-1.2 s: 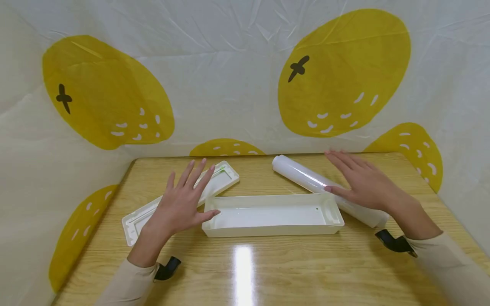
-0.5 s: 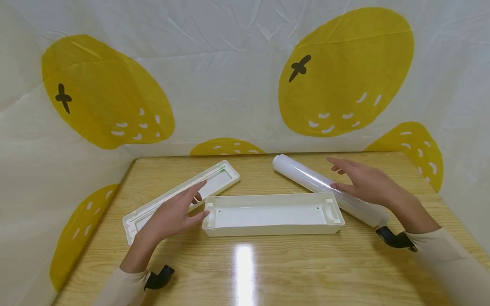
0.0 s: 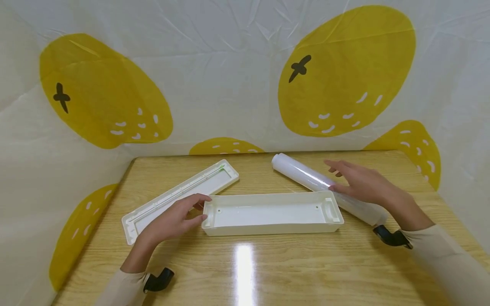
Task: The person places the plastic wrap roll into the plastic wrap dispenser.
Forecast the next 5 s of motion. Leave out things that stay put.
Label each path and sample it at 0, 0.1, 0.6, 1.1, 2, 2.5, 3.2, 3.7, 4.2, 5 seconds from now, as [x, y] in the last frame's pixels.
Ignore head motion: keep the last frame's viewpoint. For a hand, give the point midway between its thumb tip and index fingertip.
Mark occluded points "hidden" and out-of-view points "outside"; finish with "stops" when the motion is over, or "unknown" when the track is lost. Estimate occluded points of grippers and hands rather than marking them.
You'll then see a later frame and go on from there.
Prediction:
plastic wrap roll: [325, 188] [325, 188] [325, 188] [327, 187] [328, 185] [329, 184] [328, 184] [328, 184] [330, 181] [322, 172]

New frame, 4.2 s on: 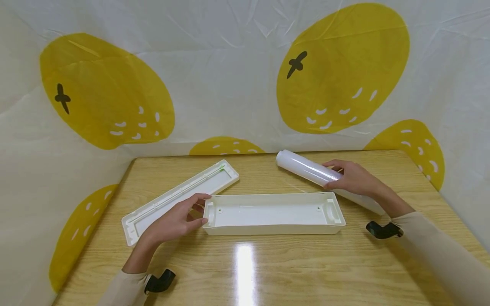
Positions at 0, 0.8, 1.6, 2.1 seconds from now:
plastic wrap roll: [330, 180] [323, 171] [305, 171] [296, 174]
right hand: [328, 177] [326, 172] [310, 172] [302, 176]

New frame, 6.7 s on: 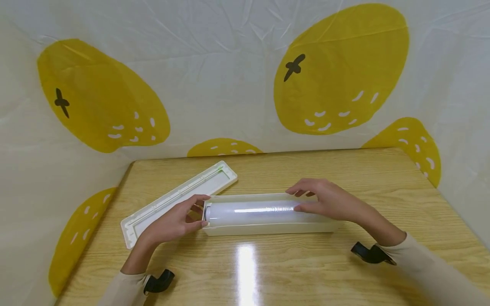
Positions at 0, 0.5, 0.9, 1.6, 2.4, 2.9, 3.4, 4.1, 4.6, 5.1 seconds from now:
left hand: [214, 211] [214, 211] [213, 211] [213, 211] [213, 211] [205, 202] [189, 192] [176, 193] [172, 199] [173, 199]
right hand: [297, 203] [318, 195] [333, 192] [334, 196] stops

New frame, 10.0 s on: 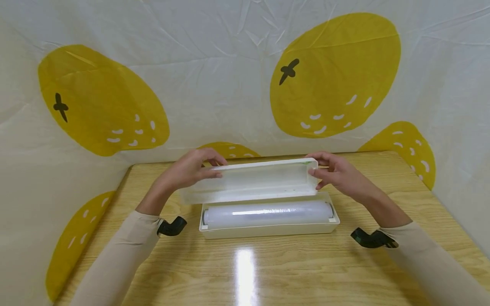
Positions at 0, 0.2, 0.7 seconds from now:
white dispenser lid with green label: [250, 181] [253, 181] [260, 177]
left hand: [228, 171] [222, 169] [203, 163]
right hand: [312, 167] [316, 166] [325, 165]

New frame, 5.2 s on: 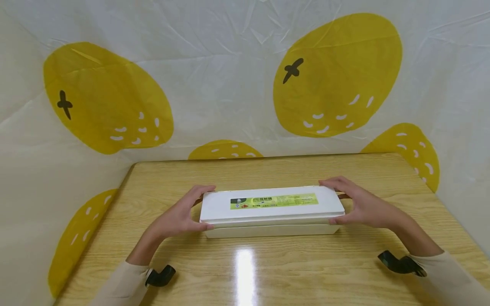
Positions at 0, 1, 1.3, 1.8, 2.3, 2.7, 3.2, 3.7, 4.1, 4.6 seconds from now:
right hand: [330, 202] [329, 209] [329, 211] [331, 214] [330, 209] stops

